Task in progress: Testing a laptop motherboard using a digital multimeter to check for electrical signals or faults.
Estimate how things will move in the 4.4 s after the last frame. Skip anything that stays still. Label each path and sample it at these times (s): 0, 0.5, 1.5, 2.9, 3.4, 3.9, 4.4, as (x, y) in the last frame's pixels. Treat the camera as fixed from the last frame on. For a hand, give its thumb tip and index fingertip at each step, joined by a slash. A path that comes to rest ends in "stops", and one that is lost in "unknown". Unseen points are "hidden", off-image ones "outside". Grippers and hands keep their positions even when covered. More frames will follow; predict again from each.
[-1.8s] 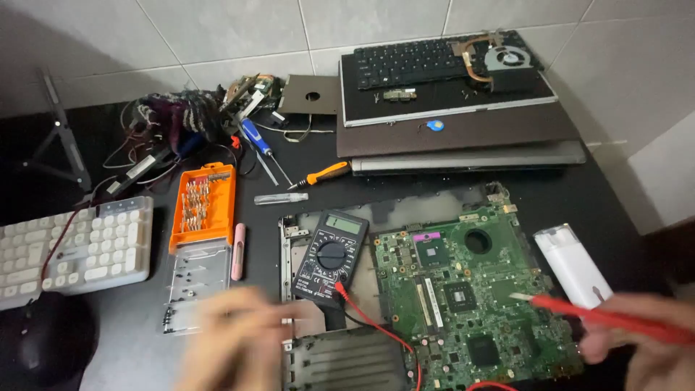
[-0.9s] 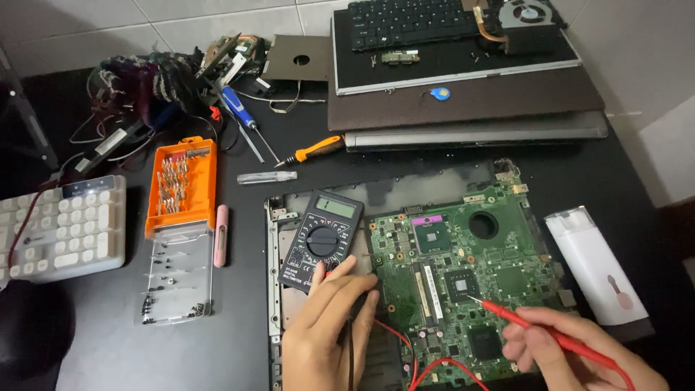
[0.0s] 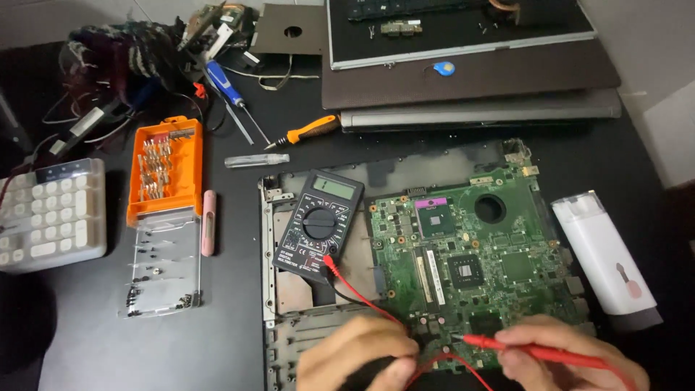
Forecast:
black multimeter probe: (375, 367) (401, 374) (398, 375) stops
left hand: (414, 353)/(417, 353) (429, 350)/(428, 346) (429, 348)/(431, 344) (426, 351)/(430, 346) stops
right hand: (500, 345)/(497, 333) (490, 333)/(492, 327) (477, 326)/(476, 320) stops

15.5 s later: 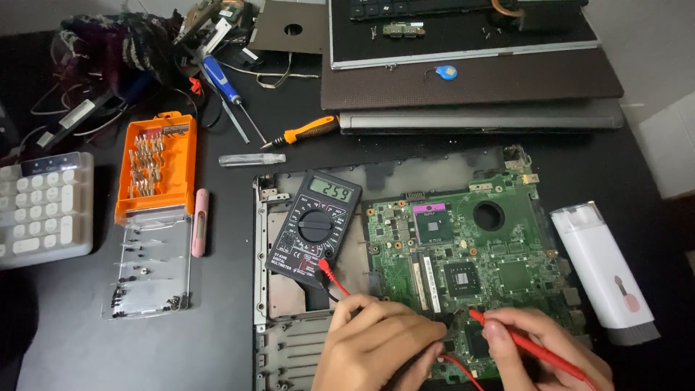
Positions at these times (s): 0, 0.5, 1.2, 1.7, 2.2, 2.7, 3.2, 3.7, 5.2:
black multimeter probe: (408, 362) (422, 357) hidden hidden hidden hidden (422, 360) (424, 351) (423, 353)
left hand: (439, 335)/(443, 336) (445, 331)/(452, 323) stops

